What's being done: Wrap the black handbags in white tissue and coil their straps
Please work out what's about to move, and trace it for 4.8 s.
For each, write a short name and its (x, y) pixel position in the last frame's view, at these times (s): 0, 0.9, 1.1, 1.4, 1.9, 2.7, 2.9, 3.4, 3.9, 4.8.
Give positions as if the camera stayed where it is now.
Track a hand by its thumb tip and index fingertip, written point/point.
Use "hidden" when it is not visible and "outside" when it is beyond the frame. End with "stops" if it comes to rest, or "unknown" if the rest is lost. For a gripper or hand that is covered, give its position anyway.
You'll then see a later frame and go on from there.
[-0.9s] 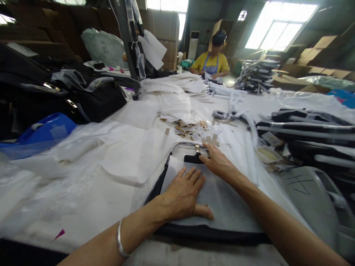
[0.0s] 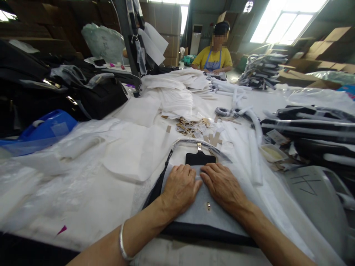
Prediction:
left hand: (200, 181)/(195, 176) (205, 180)/(196, 182) (206, 180)/(195, 181) (209, 184)/(195, 180) (204, 182)/(195, 177) (208, 204)/(204, 201) (205, 207)/(207, 202) (205, 265)/(206, 221) (206, 257)/(212, 224) (205, 225)/(211, 221)
right hand: (201, 173)/(200, 172) (204, 174)/(209, 184) (202, 172)/(207, 182) (198, 171)/(206, 183) (203, 165)/(207, 154) (208, 185)/(200, 179) (213, 201)/(200, 192) (218, 215)/(205, 201) (212, 223)/(206, 215) (210, 214)/(203, 210)

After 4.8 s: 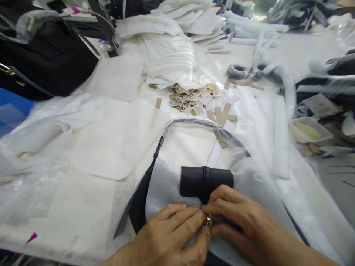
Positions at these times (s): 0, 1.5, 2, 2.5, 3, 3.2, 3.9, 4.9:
black handbag with gold clasp: (206, 207) (210, 229) (213, 217) (214, 214) (214, 209) (216, 211) (211, 213) (219, 221)
white tissue sheet: (204, 206) (210, 229) (215, 217) (216, 214) (215, 211) (218, 213) (219, 221) (227, 221)
left hand: (202, 250)/(211, 237) outside (195, 257)/(206, 246) (201, 257)/(215, 254) (210, 260)/(218, 239) outside/(217, 251) outside/(209, 247) outside/(223, 249)
right hand: (209, 227)/(201, 221) (225, 245)/(218, 231) (241, 252)/(227, 227) (230, 264)/(228, 239) (248, 243)/(251, 239) (249, 245)/(253, 242) unknown

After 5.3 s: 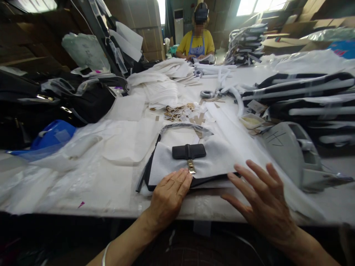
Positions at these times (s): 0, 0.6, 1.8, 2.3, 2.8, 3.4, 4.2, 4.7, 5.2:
black handbag with gold clasp: (190, 162) (189, 163) (187, 144) (190, 155) (191, 154) (187, 155) (190, 156) stops
white tissue sheet: (194, 163) (193, 163) (189, 129) (196, 157) (195, 157) (191, 155) (194, 157) stops
narrow white tissue strip: hidden hidden (207, 197) (199, 124) (199, 129) (196, 151) (200, 164) (201, 164) (203, 159)
left hand: (185, 186)/(193, 176) (187, 188)/(192, 175) (172, 155)/(174, 143) (186, 171)/(193, 165) (188, 171)/(194, 166) (188, 173)/(193, 167) (190, 177)/(198, 169) (190, 176)/(199, 168) (195, 183)/(204, 173)
right hand: (227, 189)/(225, 177) (214, 186)/(202, 176) (208, 214)/(199, 191) unknown

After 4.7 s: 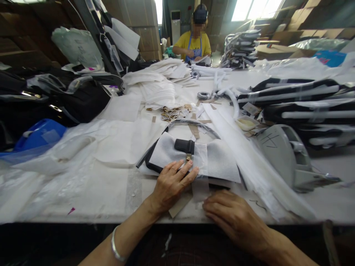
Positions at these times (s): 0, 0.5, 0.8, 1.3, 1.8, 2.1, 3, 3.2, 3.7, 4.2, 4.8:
narrow white tissue strip: (201, 166) (203, 161) (202, 160) (202, 164) (201, 163) (201, 163) (201, 160) (201, 160) (200, 161) (201, 158) (198, 154)
left hand: (189, 178)/(198, 169) (194, 185)/(203, 175) (188, 187)/(206, 176) (196, 186)/(207, 177) (195, 185)/(207, 176) (194, 184)/(207, 175) (196, 183)/(206, 171) (196, 181)/(207, 171) (195, 179)/(206, 173) (199, 192)/(204, 182) (196, 176)/(199, 179)
right hand: (210, 213)/(202, 210) (209, 185)/(202, 185) (213, 191)/(203, 188) (212, 204)/(208, 209) (211, 201)/(206, 208) (208, 206)/(202, 210) (204, 219)/(200, 229) (202, 215)/(199, 225) (208, 205)/(203, 214) (208, 181)/(199, 185) (205, 172)/(204, 177)

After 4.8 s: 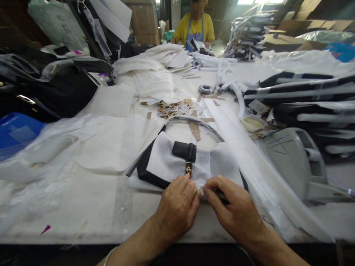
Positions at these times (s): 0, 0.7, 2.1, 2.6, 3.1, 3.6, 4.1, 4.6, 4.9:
narrow white tissue strip: (202, 168) (203, 169) (204, 172) (203, 171) (204, 171) (205, 171) (205, 171) (201, 159) (199, 157)
piece of clear tape: hidden hidden hidden hidden (320, 168) outside (296, 204) (196, 187) (196, 184)
left hand: (197, 193)/(201, 196) (194, 195)/(201, 192) (195, 198)/(208, 191) (196, 198)/(207, 190) (196, 197)/(207, 190) (196, 196)/(209, 191) (198, 200)/(209, 192) (203, 207)/(208, 192) (202, 207)/(208, 191)
right hand: (208, 189)/(208, 196) (206, 185)/(205, 193) (285, 171)/(284, 166) (309, 164)/(314, 157) (329, 176)/(327, 176) outside (306, 218)/(303, 228) (200, 185)/(210, 190) (202, 181)/(207, 184)

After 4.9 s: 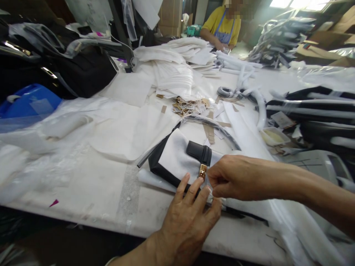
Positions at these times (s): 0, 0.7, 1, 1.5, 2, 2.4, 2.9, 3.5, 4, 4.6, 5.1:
black handbag with gold clasp: (202, 169) (202, 168) (202, 169) (202, 169) (204, 169) (204, 168) (204, 169) (210, 157) (208, 159) stops
white tissue sheet: (205, 170) (205, 169) (207, 170) (208, 172) (210, 172) (210, 171) (210, 171) (213, 156) (210, 158) stops
narrow white tissue strip: (216, 161) (218, 190) (216, 185) (216, 179) (218, 178) (219, 175) (218, 172) (227, 159) (223, 154) (228, 158) (229, 160)
piece of clear tape: (211, 189) (212, 184) (214, 182) (215, 186) (217, 185) (218, 182) (216, 182) (230, 169) (232, 170) stops
left hand: (214, 214)/(222, 199) (214, 211)/(221, 197) (213, 211)/(220, 196) (212, 210)/(220, 197) (212, 210)/(221, 196) (211, 209)/(222, 197) (210, 209)/(221, 197) (172, 177)/(182, 168) (184, 195)/(185, 174) (177, 185)/(186, 175) (181, 184)/(181, 184)
right hand: (219, 188)/(224, 192) (211, 180)/(212, 184) (209, 178)/(213, 163) (217, 156)/(222, 145) (223, 155)/(230, 142) (233, 183)/(228, 170) (226, 202)/(221, 188) (242, 176)/(236, 163) (203, 184)/(195, 169) (198, 184)/(190, 177) (191, 183)/(188, 182)

